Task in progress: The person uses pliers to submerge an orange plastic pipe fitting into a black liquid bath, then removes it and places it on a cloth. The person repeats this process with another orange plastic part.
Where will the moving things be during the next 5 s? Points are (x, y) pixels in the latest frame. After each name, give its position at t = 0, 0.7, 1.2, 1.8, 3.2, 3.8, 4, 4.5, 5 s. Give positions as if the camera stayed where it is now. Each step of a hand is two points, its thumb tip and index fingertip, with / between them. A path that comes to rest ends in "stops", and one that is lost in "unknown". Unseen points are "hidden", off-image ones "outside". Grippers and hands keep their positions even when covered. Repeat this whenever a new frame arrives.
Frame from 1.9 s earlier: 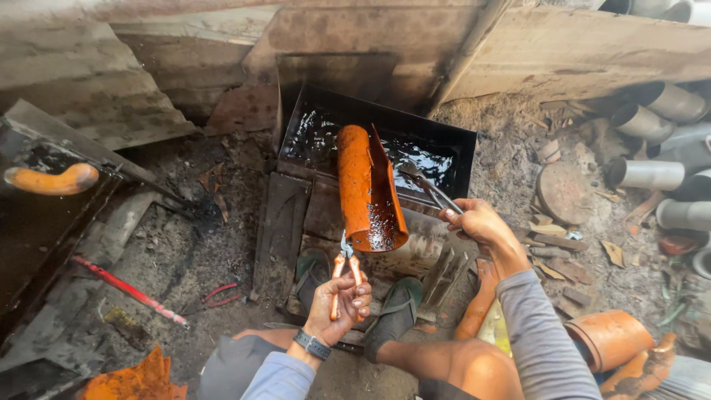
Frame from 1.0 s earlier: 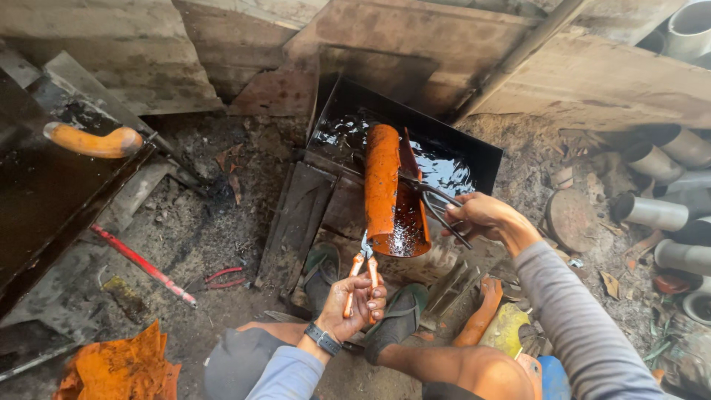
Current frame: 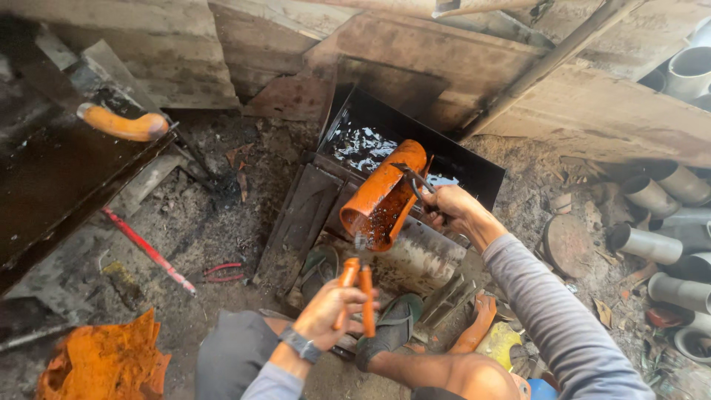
orange plastic pipe piece: (384, 197) (380, 190) (385, 184) (364, 126) outside (349, 103) (402, 89) (427, 116) (411, 129)
orange-handled pliers: (358, 287) (359, 223) (350, 218) (341, 128) outside (371, 80) (437, 81) (466, 111) (432, 114)
black metal tongs: (419, 186) (414, 197) (425, 185) (423, 132) (95, 174) (435, 168) (453, 179) (454, 195) (451, 193)
left hand: (363, 295)/(367, 272) (378, 232)/(373, 231) (365, 227)/(361, 227) (354, 144)/(353, 149) outside (381, 107)/(377, 132) (448, 97)/(436, 114) (473, 122)/(464, 124) (431, 120)/(417, 129)
right hand: (423, 192)/(423, 198) (425, 210)/(421, 214) (429, 198)/(427, 201) (425, 139)/(423, 144) (128, 187)/(136, 185) (446, 181)/(437, 194) (461, 194)/(452, 206) (457, 206)/(451, 216) (455, 201)/(452, 212)

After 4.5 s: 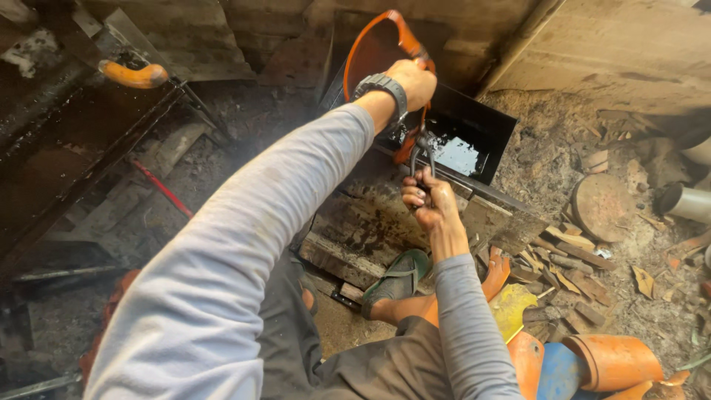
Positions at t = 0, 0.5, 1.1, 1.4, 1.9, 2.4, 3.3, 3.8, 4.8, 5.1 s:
orange plastic pipe piece: (386, 72) (377, 89) (80, 152) outside outside outside outside outside outside outside
orange-handled pliers: (422, 63) (398, 72) (34, 253) outside outside outside outside outside outside (129, 374)
black metal tongs: (422, 156) (421, 154) (218, 97) outside outside outside outside (46, 338) outside (51, 301)
left hand: (427, 74)/(425, 78) (395, 78)/(386, 90) (69, 255)/(68, 258) outside outside outside outside outside outside (154, 368)/(142, 377)
right hand: (426, 167)/(419, 176) (427, 162)/(422, 173) (260, 130)/(275, 153) outside outside outside/(24, 354) (2, 372)/(29, 368) (87, 331)/(111, 328) (8, 346)/(38, 339) (93, 295)/(121, 286)

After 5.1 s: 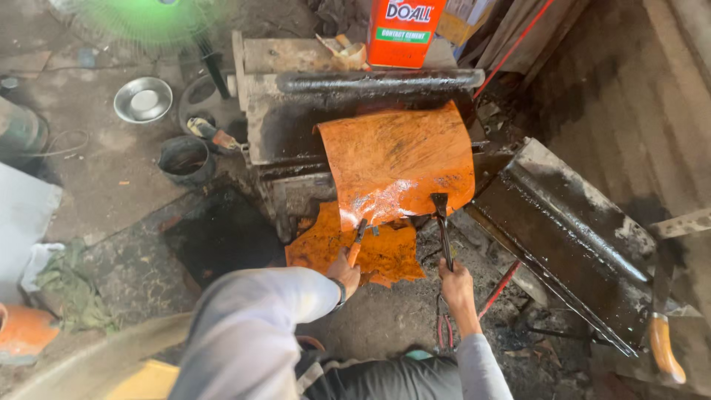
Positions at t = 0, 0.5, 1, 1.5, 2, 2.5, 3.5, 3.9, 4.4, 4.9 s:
orange plastic pipe piece: (397, 164) (387, 183) (386, 187) (380, 193) (372, 200) (377, 206) (376, 209) stops
orange-handled pliers: (355, 247) (344, 271) (342, 276) (336, 281) (333, 289) (334, 289) (332, 293) (331, 294) (328, 298) (332, 301)
black metal tongs: (443, 231) (432, 259) (424, 263) (419, 264) (413, 268) (417, 274) (423, 285) stops
left hand: (356, 267)/(348, 253) (345, 289)/(337, 276) (343, 292)/(336, 280) (337, 296)/(329, 281) (335, 305)/(327, 290) (335, 306)/(329, 293) (334, 314)/(330, 301) (337, 311)/(331, 299) (336, 318)/(334, 321) (338, 322)/(335, 327)
right hand: (444, 259)/(444, 275) (430, 287)/(433, 299) (421, 293)/(421, 304) (414, 293)/(417, 300) (410, 297)/(411, 308) (413, 301)/(414, 311) (420, 314)/(421, 324) (421, 316)/(421, 327) (423, 313)/(424, 325) (426, 315)/(428, 327)

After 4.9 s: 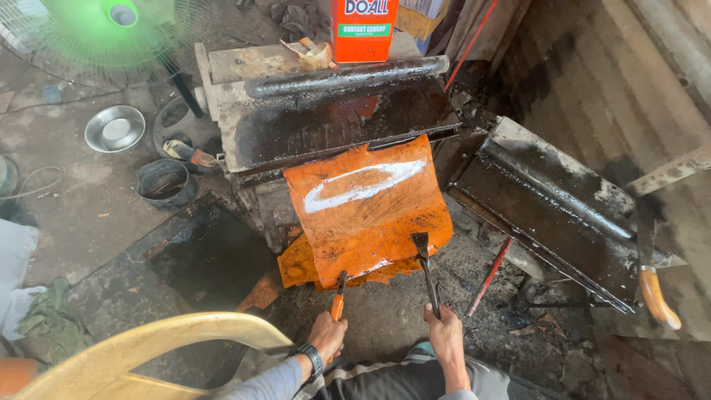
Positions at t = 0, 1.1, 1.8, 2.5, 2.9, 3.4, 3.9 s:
orange plastic pipe piece: (369, 209) (366, 204) (368, 204) (363, 195) (365, 192) (357, 194) (354, 186)
orange-handled pliers: (338, 300) (332, 295) (350, 173) (347, 157) (339, 151) (329, 198) (342, 298)
black metal tongs: (427, 274) (420, 269) (410, 271) (411, 267) (412, 267) (412, 265) (416, 259)
left hand: (344, 320)/(342, 325) (340, 315)/(340, 311) (346, 183)/(341, 176) (342, 170)/(330, 161) (333, 167)/(323, 156) (334, 214)/(331, 196) (348, 310)/(349, 304)
right hand: (429, 306)/(431, 318) (420, 299)/(419, 317) (409, 300)/(407, 317) (409, 296)/(408, 313) (410, 297)/(408, 315) (411, 292)/(408, 307) (419, 288)/(412, 302)

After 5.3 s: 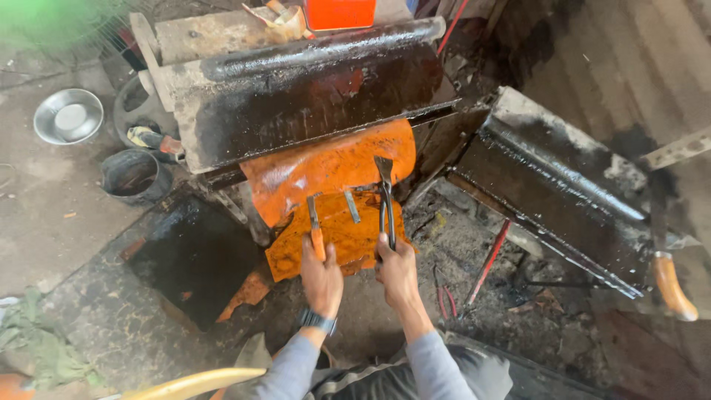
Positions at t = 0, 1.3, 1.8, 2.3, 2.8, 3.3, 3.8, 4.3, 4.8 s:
orange plastic pipe piece: (330, 167) (339, 121) (339, 121) (339, 121) (339, 121) (331, 133) (327, 126) (328, 139) (322, 151)
orange-handled pliers: (315, 231) (302, 185) (299, 199) (341, 200) (363, 195) (352, 194) (297, 181) (344, 220) (358, 264)
black metal tongs: (386, 202) (384, 188) (379, 175) (397, 171) (389, 177) (396, 175) (396, 150) (404, 184) (343, 193)
left hand: (329, 243)/(308, 231) (319, 181)/(309, 176) (315, 198)/(306, 193) (354, 215)/(344, 200) (372, 208)/(370, 192) (368, 214)/(361, 199) (314, 182)/(302, 175) (357, 229)/(357, 230) (375, 279)/(368, 273)
right hand: (381, 235)/(381, 253) (383, 211)/(373, 213) (380, 207)/(370, 216) (402, 201)/(389, 207) (393, 212)/(382, 219) (390, 208)/(386, 214) (391, 183)/(387, 199) (407, 217)/(403, 227) (354, 227)/(364, 231)

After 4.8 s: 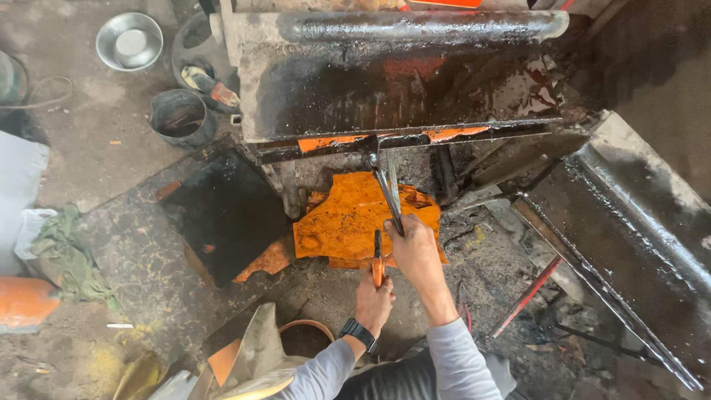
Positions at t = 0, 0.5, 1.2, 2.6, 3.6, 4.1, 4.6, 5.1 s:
orange plastic pipe piece: (372, 140) (371, 132) (320, 118) hidden hidden hidden hidden hidden
orange-handled pliers: (378, 261) (376, 265) (380, 273) (462, 259) (449, 256) (441, 243) (439, 238) (431, 242)
black metal tongs: (386, 187) (376, 181) (355, 169) (466, 229) (452, 212) (446, 199) (441, 196) (436, 201)
metal jack lever rod: (393, 178) (393, 178) (393, 178) (393, 178) (365, 161) (384, 155) (387, 154) (389, 149)
left hand: (391, 281)/(385, 274) (389, 281)/(387, 275) (389, 281)/(389, 268) (438, 241)/(446, 248) (379, 195)/(364, 184) (383, 183)/(368, 174) (395, 179)/(382, 171) (394, 165)/(385, 173)
right hand: (388, 223)/(397, 230) (374, 217)/(383, 232) (359, 209)/(361, 216) (448, 259)/(446, 257) (437, 243)/(442, 242) (431, 230)/(434, 231) (427, 225)/(428, 228) (424, 227)/(424, 229)

